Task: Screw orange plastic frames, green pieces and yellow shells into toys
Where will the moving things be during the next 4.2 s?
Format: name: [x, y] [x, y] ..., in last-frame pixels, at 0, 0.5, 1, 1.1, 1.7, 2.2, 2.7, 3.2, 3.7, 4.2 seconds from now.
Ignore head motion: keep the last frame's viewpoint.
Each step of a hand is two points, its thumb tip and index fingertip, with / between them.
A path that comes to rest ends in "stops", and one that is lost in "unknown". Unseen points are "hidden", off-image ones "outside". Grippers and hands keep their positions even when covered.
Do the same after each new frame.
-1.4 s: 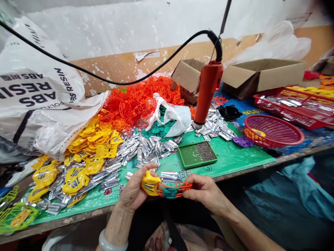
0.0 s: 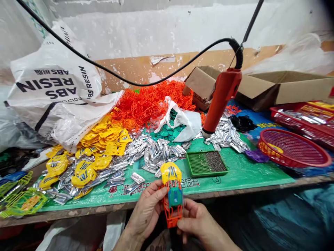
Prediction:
orange toy car frame with yellow shell and green piece: [173, 194] [156, 208] [151, 201] [151, 199] [154, 191] [158, 191] [155, 183] [155, 188] [158, 175] [152, 182]
silver plastic trim piece: hidden hidden hidden hidden [172, 161] [169, 179] [169, 178] [169, 183] [165, 183] hidden
left hand: [168, 187]/[168, 183] [158, 196]/[158, 195] [154, 191]/[155, 188] [154, 190]/[155, 186] [153, 178]/[160, 177] [151, 173]/[163, 175] [145, 174]/[156, 174] [148, 175]/[156, 173] [160, 181]/[160, 171] [153, 180]/[150, 173]
right hand: [177, 225]/[173, 210] [183, 163]/[181, 163] [181, 149]/[182, 150] [181, 149]/[182, 150] [174, 160]/[178, 163] [174, 182]/[173, 185] [178, 186]/[172, 187] [177, 192]/[168, 189] [171, 195]/[163, 190] [181, 159]/[177, 161]

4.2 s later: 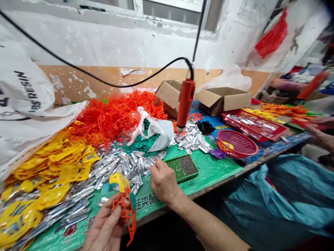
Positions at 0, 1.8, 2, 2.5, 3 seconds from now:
orange toy car frame with yellow shell and green piece: [125, 206] [150, 195] [145, 202] [143, 210] [145, 207]
silver plastic trim piece: hidden hidden [183, 159] [149, 215] [150, 205]
left hand: [126, 203]/[123, 195] [146, 196]/[148, 187] [145, 195]/[147, 188] [145, 206]/[152, 193] [148, 209]/[151, 190]
right hand: [158, 171]/[154, 174] [194, 144]/[192, 145] [187, 159]/[185, 160] [150, 224]/[153, 219] [149, 206]/[147, 196]

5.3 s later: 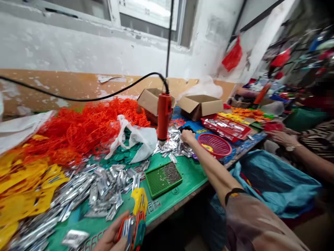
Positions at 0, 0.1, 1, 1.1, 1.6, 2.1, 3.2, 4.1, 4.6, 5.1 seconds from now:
orange toy car frame with yellow shell and green piece: hidden hidden [137, 247] [137, 248] [142, 246] [141, 247] [147, 233] [149, 245] [150, 245] outside
silver plastic trim piece: hidden hidden [139, 247] [139, 248] outside outside [143, 242] [144, 250] outside outside
right hand: [181, 132]/[184, 130] [181, 133]/[183, 130] [144, 243]/[145, 229] [145, 245]/[146, 230] [147, 248]/[153, 234] [149, 248]/[144, 241] outside/[143, 225] [152, 248]/[151, 233] [153, 249]/[150, 233] [158, 250]/[153, 241]

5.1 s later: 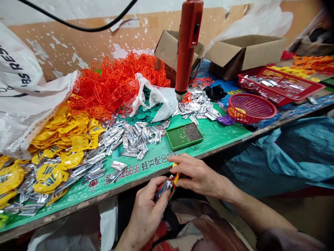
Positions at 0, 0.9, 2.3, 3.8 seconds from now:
orange toy car frame with yellow shell and green piece: [170, 185] [176, 206] [177, 204] [169, 215]
silver plastic trim piece: [165, 188] [173, 203] [176, 215] [173, 214]
left hand: [169, 189]/[171, 182] [178, 206]/[170, 181] [180, 235]/[178, 201] [178, 228]/[173, 200]
right hand: [176, 181]/[172, 175] [179, 203]/[173, 198] [185, 208]/[184, 208] [178, 214]/[172, 209]

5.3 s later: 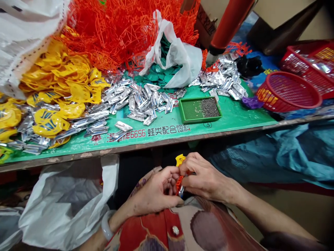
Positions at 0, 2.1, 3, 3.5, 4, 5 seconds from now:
orange toy car frame with yellow shell and green piece: [179, 178] [178, 164] [179, 166] [181, 163] [183, 160] [178, 145]
silver plastic trim piece: [181, 190] [166, 167] [177, 155] [178, 152] [181, 149] [178, 138]
right hand: [185, 182]/[187, 188] [183, 183]/[181, 185] [186, 181]/[189, 174] [191, 175]/[191, 175] [193, 170]/[193, 177] [206, 118]/[207, 96]

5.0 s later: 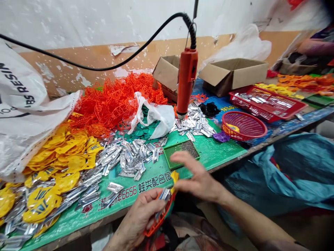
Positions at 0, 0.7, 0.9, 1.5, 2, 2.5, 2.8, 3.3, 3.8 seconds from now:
orange toy car frame with yellow shell and green piece: [164, 207] [159, 193] [160, 191] [162, 191] [162, 191] [160, 190] stops
silver plastic trim piece: [163, 199] [159, 183] stops
orange electric screwdriver: [186, 82] [182, 83] [185, 95] [189, 114] [190, 116] [191, 117] [205, 102] [205, 113] [201, 119]
left hand: [167, 202]/[170, 205] [163, 184]/[164, 190] [163, 182]/[165, 185] [166, 182]/[165, 188] [166, 183]/[166, 188] [165, 181]/[166, 185] [166, 183]/[169, 182] stops
right hand: [177, 183]/[175, 161] [168, 94]/[170, 81] [169, 108]/[170, 96] [173, 124]/[176, 118] [175, 126]/[178, 118] [174, 126]/[178, 116] [179, 119]/[181, 110] [156, 148]/[164, 152] [154, 154]/[162, 158]

